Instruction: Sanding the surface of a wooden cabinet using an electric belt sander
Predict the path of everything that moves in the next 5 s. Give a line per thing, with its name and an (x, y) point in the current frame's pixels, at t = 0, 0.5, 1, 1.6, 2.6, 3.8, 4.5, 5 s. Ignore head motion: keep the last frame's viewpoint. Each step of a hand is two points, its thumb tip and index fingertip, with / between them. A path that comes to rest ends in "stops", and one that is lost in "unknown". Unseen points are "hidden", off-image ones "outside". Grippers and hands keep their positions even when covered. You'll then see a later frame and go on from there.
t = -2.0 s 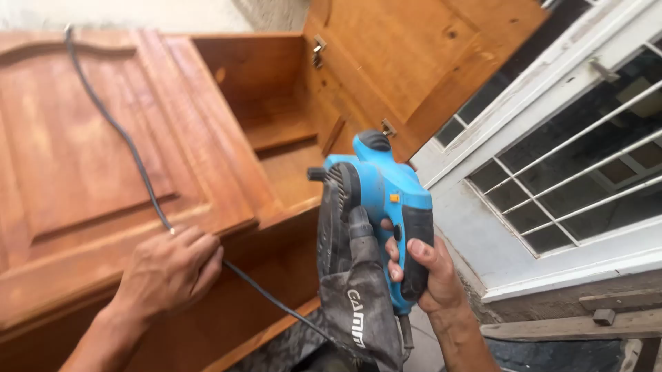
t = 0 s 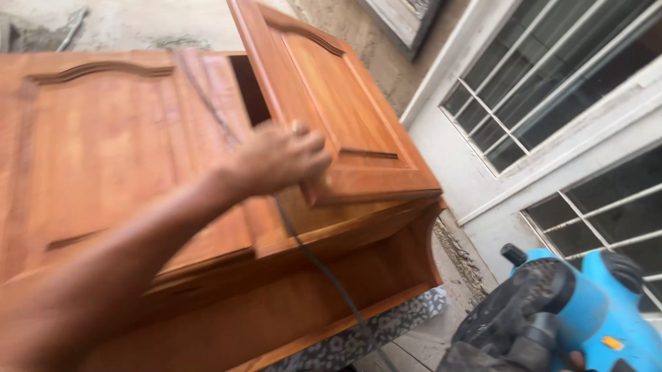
blue electric belt sander: hidden hidden (449, 279) (322, 206) (313, 193) (246, 77) (306, 65) (353, 67)
wooden cabinet door with arched panel: (333, 98) (330, 120) (321, 102) stops
black power cord: (284, 217) (284, 217) (198, 235) (164, 195) (280, 152) stops
left hand: (316, 190)/(316, 157) (290, 224)/(309, 180) (225, 248)/(193, 237) (168, 224)/(180, 217) (332, 90)/(318, 93) (253, 6)/(250, 5) outside outside

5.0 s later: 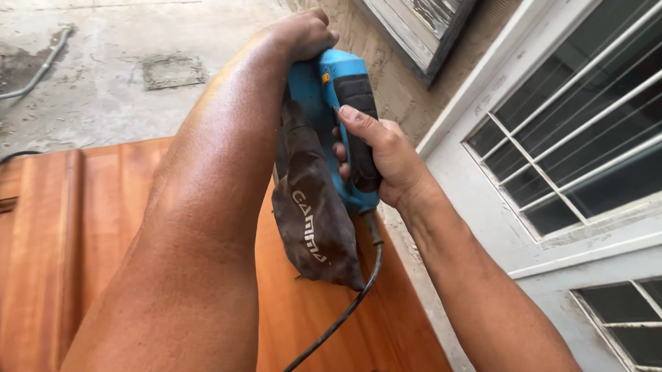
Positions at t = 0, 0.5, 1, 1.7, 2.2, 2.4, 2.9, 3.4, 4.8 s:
blue electric belt sander: (323, 150) (303, 149) (393, 239) (430, 369) outside outside outside outside outside
black power cord: (336, 322) (336, 322) (336, 322) (336, 322) (336, 322) (336, 322) (336, 322) (336, 322) (174, 239)
right hand: (341, 111)/(335, 135) (321, 119)/(319, 143) (444, 251)/(418, 254) outside/(476, 305) outside/(485, 326) outside/(495, 359) outside outside outside

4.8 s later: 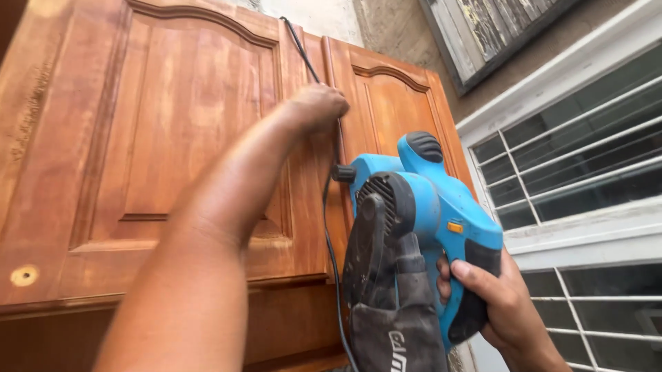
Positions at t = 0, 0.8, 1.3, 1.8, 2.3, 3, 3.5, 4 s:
blue electric belt sander: (414, 243) (394, 167) (357, 66) (355, 51) (352, 65) (345, 59) (382, 132) (406, 236)
black power cord: (333, 129) (198, 107) (147, 168) (131, 108) stops
left hand: (326, 114)/(335, 122) (172, 49)/(161, 57) (189, 87)/(194, 81) (260, 48)/(255, 31) outside outside unknown
right hand: (456, 268)/(448, 266) (426, 159)/(429, 157) (381, 38)/(391, 28) (374, 18)/(385, 9) (366, 28)/(377, 17) (366, 19)/(374, 4) (403, 102)/(410, 84) (424, 219)/(430, 189)

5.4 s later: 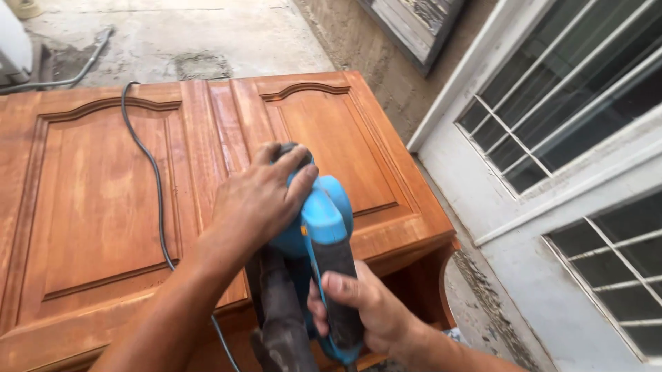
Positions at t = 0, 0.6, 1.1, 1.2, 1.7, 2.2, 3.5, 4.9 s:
blue electric belt sander: (302, 253) (273, 193) (283, 265) (291, 288) (364, 284) (443, 217) (308, 79) (321, 77)
left hand: (315, 170)/(308, 153) (269, 120)/(267, 102) (292, 173)/(283, 150) (298, 188)/(288, 161) (380, 184)/(366, 162) (457, 131)/(443, 120) outside (328, 10)/(324, 5)
right hand: (326, 283)/(314, 299) (278, 195)/(275, 217) (304, 289)/(297, 305) (315, 313)/(305, 327) (394, 286)/(379, 301) (484, 204)/(458, 226) (324, 43)/(316, 65) (333, 39)/(329, 69)

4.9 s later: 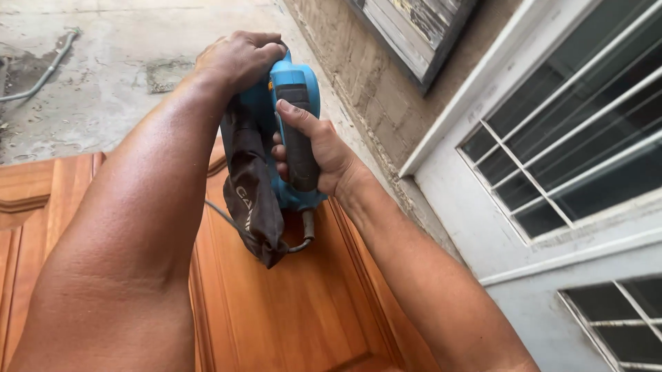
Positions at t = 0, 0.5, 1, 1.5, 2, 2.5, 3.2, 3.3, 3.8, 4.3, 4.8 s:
blue electric belt sander: (271, 145) (300, 235) (322, 301) (249, 314) (250, 321) (246, 239) (320, 285) (326, 309) (326, 370) (234, 311) (274, 245)
left hand: (279, 50)/(279, 38) (310, 123)/(309, 101) (337, 181)/(331, 154) (252, 190)/(254, 158) (253, 195)/(256, 166) (246, 123)/(249, 108) (330, 164)/(330, 134) (339, 184)/(339, 151) (342, 231)/(337, 189) (237, 184)/(244, 151) (267, 152)/(268, 147)
right hand: (279, 103)/(278, 139) (317, 203)/(312, 215) (353, 283)/(336, 303) (275, 304)/(267, 310) (278, 315)/(268, 335) (260, 211)/(258, 223) (352, 268)/(336, 293) (365, 289)/(344, 317) (366, 371)/outside (253, 303)/(248, 310) (296, 223)/(285, 240)

